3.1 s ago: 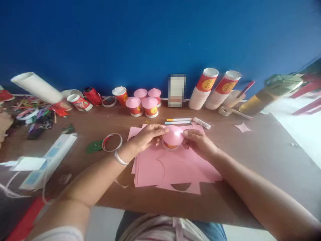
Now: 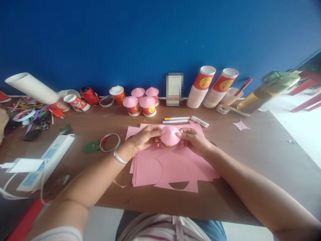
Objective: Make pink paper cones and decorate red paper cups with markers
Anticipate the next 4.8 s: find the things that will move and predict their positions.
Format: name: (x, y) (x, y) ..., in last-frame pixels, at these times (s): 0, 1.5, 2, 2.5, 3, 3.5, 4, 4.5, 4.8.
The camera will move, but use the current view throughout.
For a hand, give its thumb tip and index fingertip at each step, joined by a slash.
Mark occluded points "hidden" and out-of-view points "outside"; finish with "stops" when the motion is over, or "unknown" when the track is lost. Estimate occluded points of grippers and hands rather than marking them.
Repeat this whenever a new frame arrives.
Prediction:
left hand: (165, 131)/(163, 135) (165, 132)/(166, 135) (165, 133)/(163, 135) (165, 133)/(162, 136) (166, 135)/(166, 121) (172, 145)/(173, 128) (172, 144)/(173, 125) (171, 142)/(174, 126) (163, 128)/(166, 122)
right hand: (176, 133)/(182, 139) (177, 135)/(182, 140) (176, 136)/(182, 141) (176, 135)/(182, 141) (180, 131)/(178, 122) (172, 140)/(167, 127) (174, 140)/(169, 124) (172, 140)/(168, 127) (170, 142)/(173, 120)

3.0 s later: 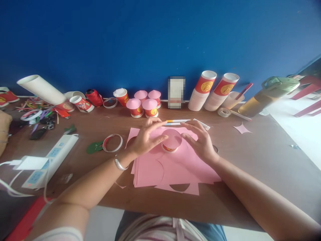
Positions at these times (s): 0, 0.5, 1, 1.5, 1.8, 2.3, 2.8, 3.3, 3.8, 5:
left hand: (168, 136)/(168, 123) (173, 146)/(175, 130) (174, 145)/(175, 127) (173, 144)/(175, 128) (165, 130)/(168, 124) (167, 130)/(165, 131) (168, 129)/(163, 136) (168, 131)/(161, 138) (166, 132)/(164, 138) (169, 128)/(169, 132)
right hand: (181, 133)/(179, 124) (173, 141)/(169, 129) (175, 141)/(171, 126) (174, 142)/(170, 129) (171, 144)/(174, 122) (170, 143)/(171, 124) (169, 145)/(171, 124) (170, 143)/(170, 124) (169, 142)/(170, 123) (171, 143)/(173, 122)

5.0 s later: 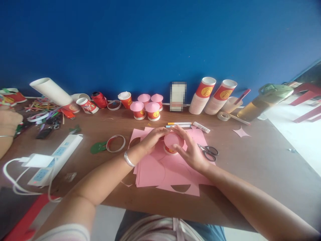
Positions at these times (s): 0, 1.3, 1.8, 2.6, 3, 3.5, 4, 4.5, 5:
left hand: (171, 129)/(171, 134) (184, 146)/(187, 124) (186, 146)/(191, 130) (166, 129)/(171, 124) (167, 131)/(171, 128) (169, 140)/(175, 134) (170, 140)/(176, 131) (171, 140)/(176, 132) (169, 134)/(171, 128)
right hand: (173, 144)/(175, 124) (190, 133)/(184, 121) (188, 131)/(185, 121) (183, 135)/(178, 125) (184, 135)/(180, 124) (174, 147)/(171, 132) (174, 146)/(171, 132) (174, 147)/(173, 130) (171, 146)/(177, 125)

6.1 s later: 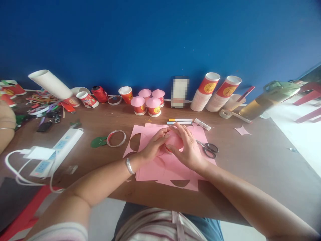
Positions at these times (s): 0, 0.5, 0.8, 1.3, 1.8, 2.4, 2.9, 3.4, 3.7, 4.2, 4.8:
red paper cup with pink cone top: (174, 141) (174, 142) (175, 142) (175, 141) (173, 138) (133, 81) (133, 90) (134, 91) (136, 83) (140, 84) (143, 85)
left hand: (171, 134)/(175, 130) (166, 130)/(169, 127) (171, 136)/(172, 128) (167, 142)/(170, 129) (180, 150)/(182, 135) (141, 91)/(132, 80) (140, 98)/(133, 89) (141, 100)/(134, 91) (143, 92)/(135, 82) (146, 92)/(140, 85) (148, 93)/(142, 86)
right hand: (169, 144)/(173, 123) (179, 140)/(186, 118) (189, 131)/(186, 119) (184, 138)/(179, 126) (181, 140)/(177, 127) (181, 138)/(174, 131) (181, 139)/(174, 133) (181, 139)/(173, 135) stops

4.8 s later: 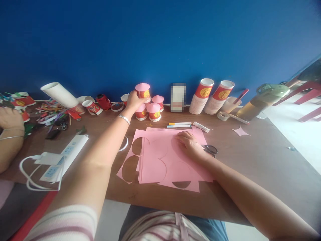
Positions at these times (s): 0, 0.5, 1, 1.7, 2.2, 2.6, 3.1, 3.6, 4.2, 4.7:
thin tape roll ring: (123, 144) (123, 144) (123, 144) (123, 144) (121, 144) (119, 143) (180, 148) stops
right hand: (180, 141)/(172, 139) (179, 141)/(172, 139) (179, 141)/(173, 139) (179, 141)/(173, 140) (180, 140)/(173, 136) (182, 138)/(177, 131) (198, 131)/(194, 123) (197, 133)/(193, 127) (192, 138)/(187, 136) (195, 126)/(191, 127)

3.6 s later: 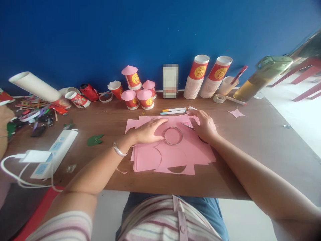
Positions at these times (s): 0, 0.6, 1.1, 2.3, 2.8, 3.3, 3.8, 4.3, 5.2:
white marker with blue cap: (173, 113) (173, 113) (173, 113) (186, 102) (177, 110) (176, 110) (175, 113) (175, 116) (171, 115)
left hand: (162, 137)/(169, 122) (168, 133)/(169, 123) (165, 125)/(168, 123) (167, 114)/(164, 114) (166, 114)/(165, 113) (168, 113)/(165, 112) (166, 114)/(165, 114) (166, 116)/(164, 117) (166, 116)/(167, 116)
right hand: (191, 119)/(187, 113) (186, 124)/(181, 122) (189, 111)/(185, 113) (194, 98)/(196, 103) (187, 105)/(190, 107) (186, 106)/(188, 107) (184, 106)/(189, 114) (182, 107)/(181, 109) (177, 113)/(175, 115)

